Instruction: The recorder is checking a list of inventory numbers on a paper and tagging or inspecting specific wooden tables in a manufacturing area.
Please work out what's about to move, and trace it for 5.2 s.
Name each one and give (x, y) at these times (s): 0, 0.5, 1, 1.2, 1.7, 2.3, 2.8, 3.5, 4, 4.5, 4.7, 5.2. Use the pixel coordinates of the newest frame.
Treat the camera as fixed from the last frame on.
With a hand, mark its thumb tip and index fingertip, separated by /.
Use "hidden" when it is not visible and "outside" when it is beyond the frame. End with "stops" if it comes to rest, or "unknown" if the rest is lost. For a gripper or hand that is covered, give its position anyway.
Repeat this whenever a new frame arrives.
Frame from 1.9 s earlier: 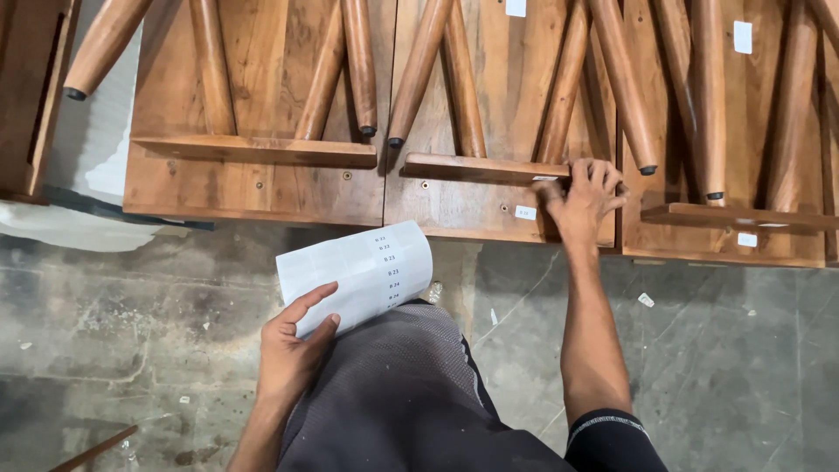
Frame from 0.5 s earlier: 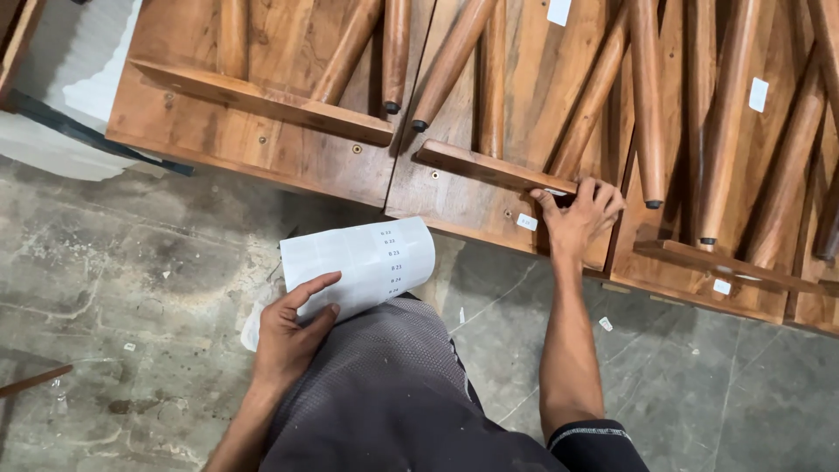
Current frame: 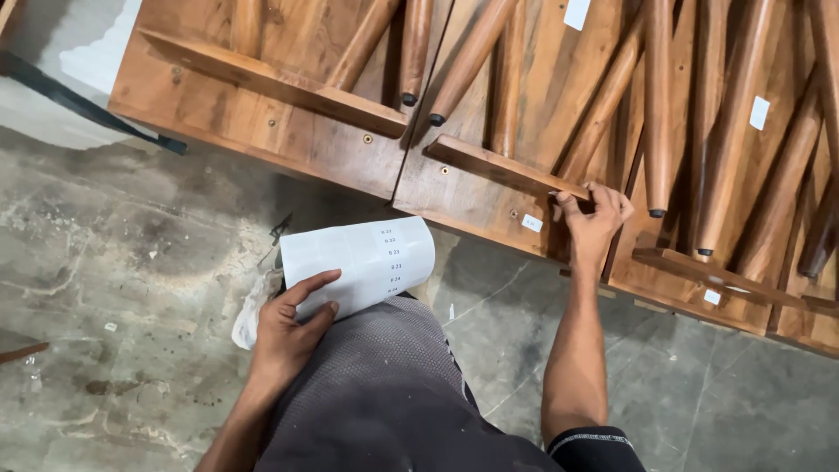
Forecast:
white sheet of number labels: (359, 265) (280, 269) (89, 253) outside outside outside outside outside outside outside outside outside
left hand: (335, 305)/(336, 274) (254, 315)/(257, 283) (35, 324)/(24, 281) outside outside outside outside outside outside outside outside outside
right hand: (561, 196)/(585, 186) (582, 218)/(603, 180) (185, 254)/(211, 169) (122, 281)/(132, 182) (64, 229)/(49, 196) (72, 184)/(68, 169) (297, 134)/(300, 127) (302, 141)/(318, 142) (291, 179)/(296, 127) (251, 172)/(253, 137) (39, 136)/(56, 76) (15, 184)/(28, 148)

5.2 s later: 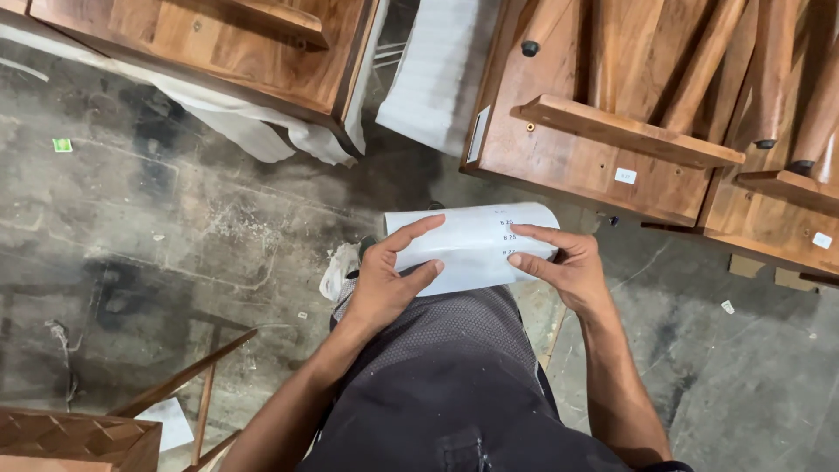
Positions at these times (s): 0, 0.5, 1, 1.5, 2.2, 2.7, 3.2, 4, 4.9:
white sheet of number labels: (469, 246) (481, 247) (490, 235) (508, 232) (507, 231) (505, 231) (501, 235) (497, 238) (484, 240)
small white number sticker: hidden hidden (645, 187) (655, 155) stops
left hand: (442, 266)/(444, 220) (460, 265)/(460, 222) (468, 254)/(465, 214) (484, 247)/(480, 208) (485, 247)/(481, 210) (483, 249)/(478, 212) (479, 251)/(474, 215) (477, 254)/(473, 219) (464, 263)/(459, 226)
right hand: (516, 262)/(516, 231) (528, 256)/(534, 241) (642, 200)/(656, 197) (658, 157)/(691, 162) (657, 154)/(709, 156) (650, 148)/(689, 144) (660, 156)/(688, 145) (651, 155)/(691, 146) (651, 154)/(689, 142)

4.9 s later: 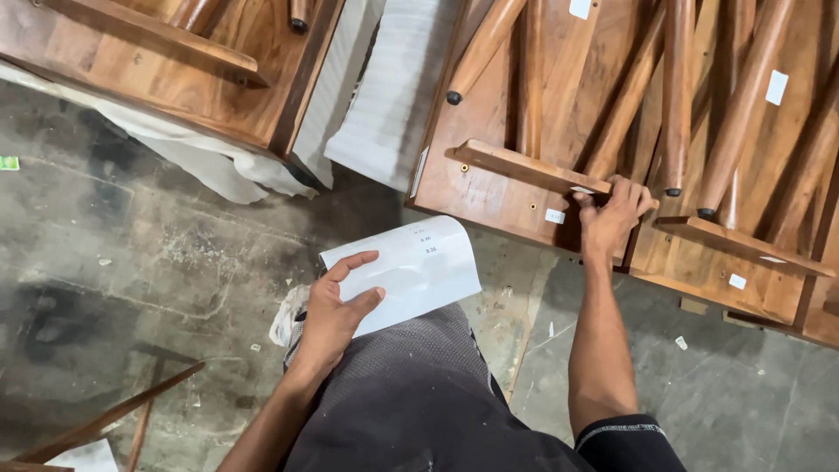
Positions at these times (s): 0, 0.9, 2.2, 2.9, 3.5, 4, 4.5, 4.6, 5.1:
white sheet of number labels: (404, 271) (242, 293) outside outside outside outside outside outside outside
small white number sticker: hidden hidden hidden outside (162, 80) (130, 69) stops
left hand: (383, 294)/(380, 258) (203, 349)/(182, 312) outside outside outside outside outside outside outside
right hand: (575, 195)/(608, 184) (327, 254)/(317, 229) outside outside (165, 79)/(194, 72) (138, 114)/(142, 71) (149, 94)/(162, 71) (157, 100)/(169, 83) outside

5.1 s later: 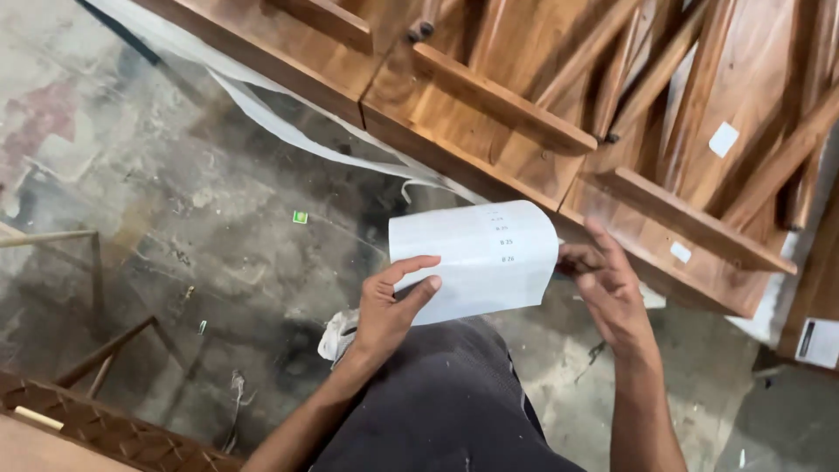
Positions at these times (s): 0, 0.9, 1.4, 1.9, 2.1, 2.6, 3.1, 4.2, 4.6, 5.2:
white sheet of number labels: (472, 260) (491, 288) (494, 278) (494, 274) (495, 269) (503, 272) (499, 272) (477, 253) (494, 253) (512, 247)
left hand: (437, 281)/(437, 261) (465, 299)/(470, 283) (468, 288)/(468, 268) (466, 277)/(463, 255) (467, 273)/(464, 252) (476, 270)/(473, 250) (473, 269)/(468, 248) (450, 251)/(442, 232) (469, 251)/(462, 230) (488, 245)/(479, 225)
right hand: (575, 272)/(578, 227) (537, 292)/(540, 271) (637, 270)/(649, 266) (704, 241)/(728, 249) (710, 238)/(741, 252) (713, 237)/(745, 255) (708, 228)/(770, 240) (693, 230)/(737, 239) (688, 235)/(739, 236) (699, 237)/(740, 234)

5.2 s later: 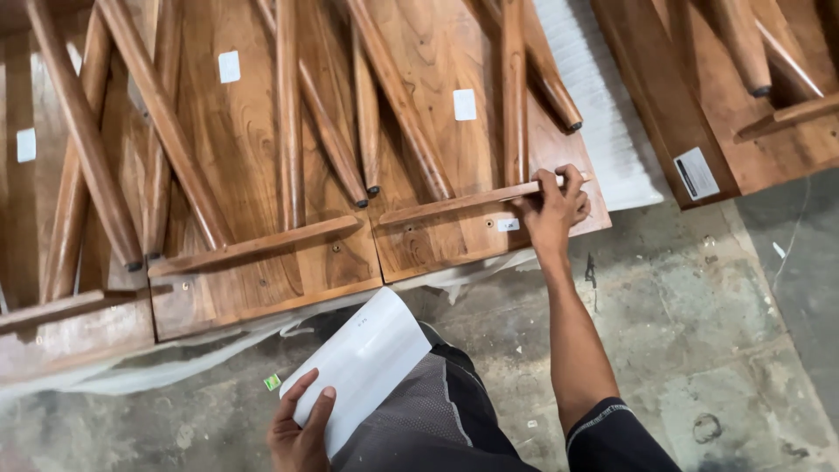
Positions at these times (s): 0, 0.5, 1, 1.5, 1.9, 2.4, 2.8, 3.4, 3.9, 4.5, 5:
white sheet of number labels: (359, 364) (306, 361) (194, 395) (176, 398) (146, 392) (159, 370) (166, 375) (167, 378) (170, 378) (190, 380) (191, 385)
left hand: (330, 392)/(316, 375) (278, 398)/(267, 379) (174, 442)/(152, 409) (149, 427)/(145, 386) (124, 412)/(115, 374) (135, 394)/(127, 355) (143, 398)/(133, 358) (145, 402)/(135, 361) (142, 402)/(133, 361) (159, 404)/(151, 364) (162, 408)/(155, 367)
right hand: (509, 204)/(533, 179) (343, 324)/(330, 277) (244, 369)/(236, 344) (230, 365)/(231, 352) (268, 282)/(279, 263) (303, 298)/(272, 273) (297, 299)/(277, 270) (363, 265)/(362, 239) (362, 294)/(363, 267) (391, 324)/(395, 298) (379, 320)/(385, 292)

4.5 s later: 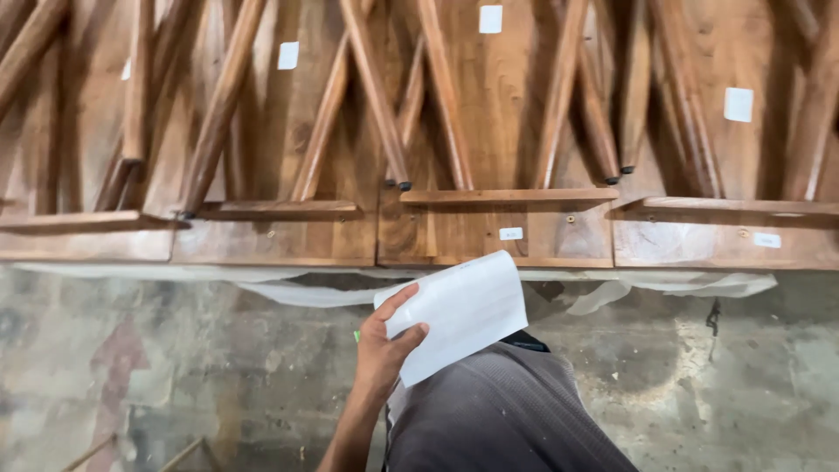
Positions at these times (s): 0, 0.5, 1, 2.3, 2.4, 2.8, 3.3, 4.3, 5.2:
white sheet of number labels: (454, 312) (454, 317) (454, 316) (402, 314) (409, 309) (426, 321) (433, 326) (494, 306) (444, 317)
small white number sticker: hidden hidden hidden hidden hidden hidden hidden (529, 306) (532, 222)
left hand: (425, 327)/(417, 287) (428, 331)/(420, 291) (427, 327)/(420, 288) (375, 340)/(361, 303) (382, 344)/(375, 309) (384, 349)/(378, 313) (391, 347)/(391, 318) (462, 328)/(456, 302) (414, 339)/(410, 313)
right hand: (584, 315)/(593, 290) (570, 307)/(583, 281) (564, 270)/(580, 241) (498, 278)/(489, 270) (505, 276)/(497, 247) (473, 336)/(470, 305) (482, 336)/(485, 318) (533, 313)/(538, 299) (531, 222)/(538, 220)

